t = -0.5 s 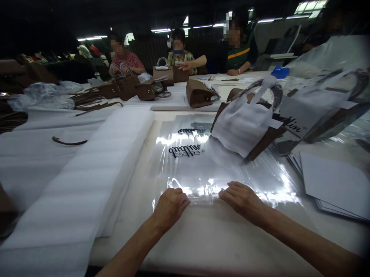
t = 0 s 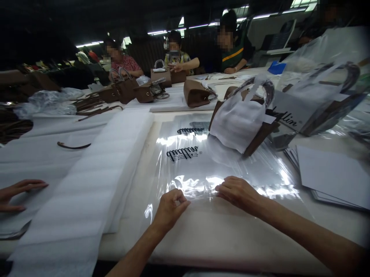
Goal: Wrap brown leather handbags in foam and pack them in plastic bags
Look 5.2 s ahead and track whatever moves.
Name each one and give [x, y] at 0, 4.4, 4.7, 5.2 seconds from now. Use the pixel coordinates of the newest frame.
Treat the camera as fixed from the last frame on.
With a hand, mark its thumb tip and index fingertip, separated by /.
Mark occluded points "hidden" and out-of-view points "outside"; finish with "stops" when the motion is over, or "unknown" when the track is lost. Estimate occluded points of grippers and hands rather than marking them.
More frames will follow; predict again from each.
foam-wrapped brown handbag: [242, 123] [260, 234] [234, 219] [226, 184]
clear plastic bag with logo: [199, 169] [200, 168] [207, 189] [223, 177]
left hand: [187, 200]/[183, 206] [202, 174]/[199, 176] [206, 205]/[200, 213] [175, 196]/[177, 191]
right hand: [218, 195]/[218, 194] [310, 207]/[316, 221] [293, 218]/[298, 222] [274, 208]/[272, 211]

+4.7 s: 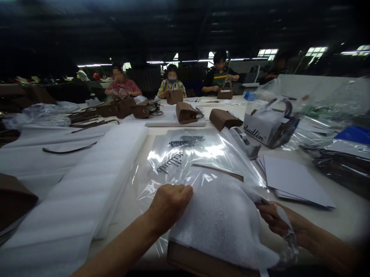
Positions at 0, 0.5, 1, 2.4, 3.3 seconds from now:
foam-wrapped brown handbag: [217, 219] [210, 187] [208, 171] [173, 173] [190, 160]
clear plastic bag with logo: [188, 177] [201, 174] [202, 165] [172, 166] [190, 150]
left hand: [188, 194]/[184, 201] [165, 191]/[167, 187] [185, 190]/[187, 193] [216, 170]/[217, 171] [174, 181]/[176, 184]
right hand: [255, 206]/[259, 210] [243, 201]/[244, 205] [233, 189]/[233, 191] [210, 183]/[211, 186] [210, 181]/[210, 190]

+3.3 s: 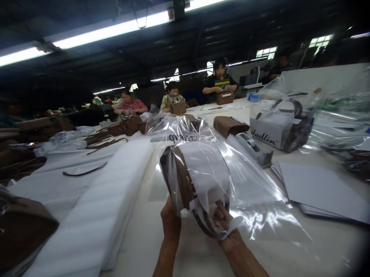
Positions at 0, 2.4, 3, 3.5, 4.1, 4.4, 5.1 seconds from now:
foam-wrapped brown handbag: [195, 175] [188, 183] [183, 182] stops
clear plastic bag with logo: [194, 165] [184, 179] [175, 180] [175, 180] [175, 180] [175, 180] [179, 184]
white cardboard sheet: [321, 191] [321, 191] [321, 191] [323, 183] [308, 205] [310, 201] [237, 262]
white cardboard sheet: hidden hidden hidden hidden [314, 212] [316, 205] [304, 218]
left hand: [179, 203]/[182, 205] [205, 211]/[209, 217] unknown
right hand: [218, 201]/[220, 211] [211, 194]/[212, 201] [290, 200]/[291, 183] [310, 201]/[302, 195] [310, 225]/[296, 212] [317, 232]/[307, 218] [265, 256]/[264, 265]

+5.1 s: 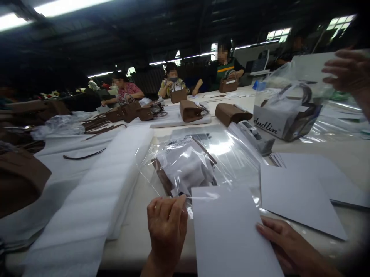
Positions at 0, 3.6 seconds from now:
white cardboard sheet: [231, 235] [186, 162]
white cardboard sheet: [299, 199] outside
left hand: [181, 204]/[185, 198] [198, 202]/[200, 201]
right hand: [258, 230]/[256, 237] [299, 266]/[289, 272]

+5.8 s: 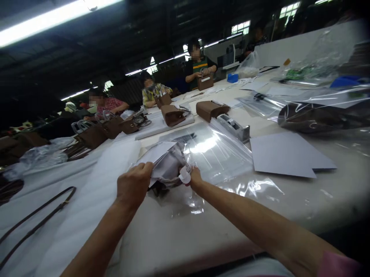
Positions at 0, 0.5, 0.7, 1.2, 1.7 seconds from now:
foam-wrapped brown handbag: [165, 169] [143, 183] [163, 212] [192, 231] [213, 251]
clear plastic bag with logo: [165, 171] [142, 171] [160, 195] [190, 209] [208, 227]
white cardboard sheet: [155, 154] [155, 172] [172, 188] [193, 214] [186, 218]

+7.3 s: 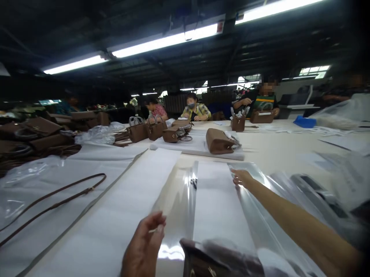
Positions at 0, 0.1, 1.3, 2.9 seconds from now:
white foam sheet: [219, 204] [219, 205] [239, 178] outside
right hand: [231, 165]/[231, 171] [224, 163]/[224, 168] [250, 169]/[235, 163] [281, 249]/[278, 241]

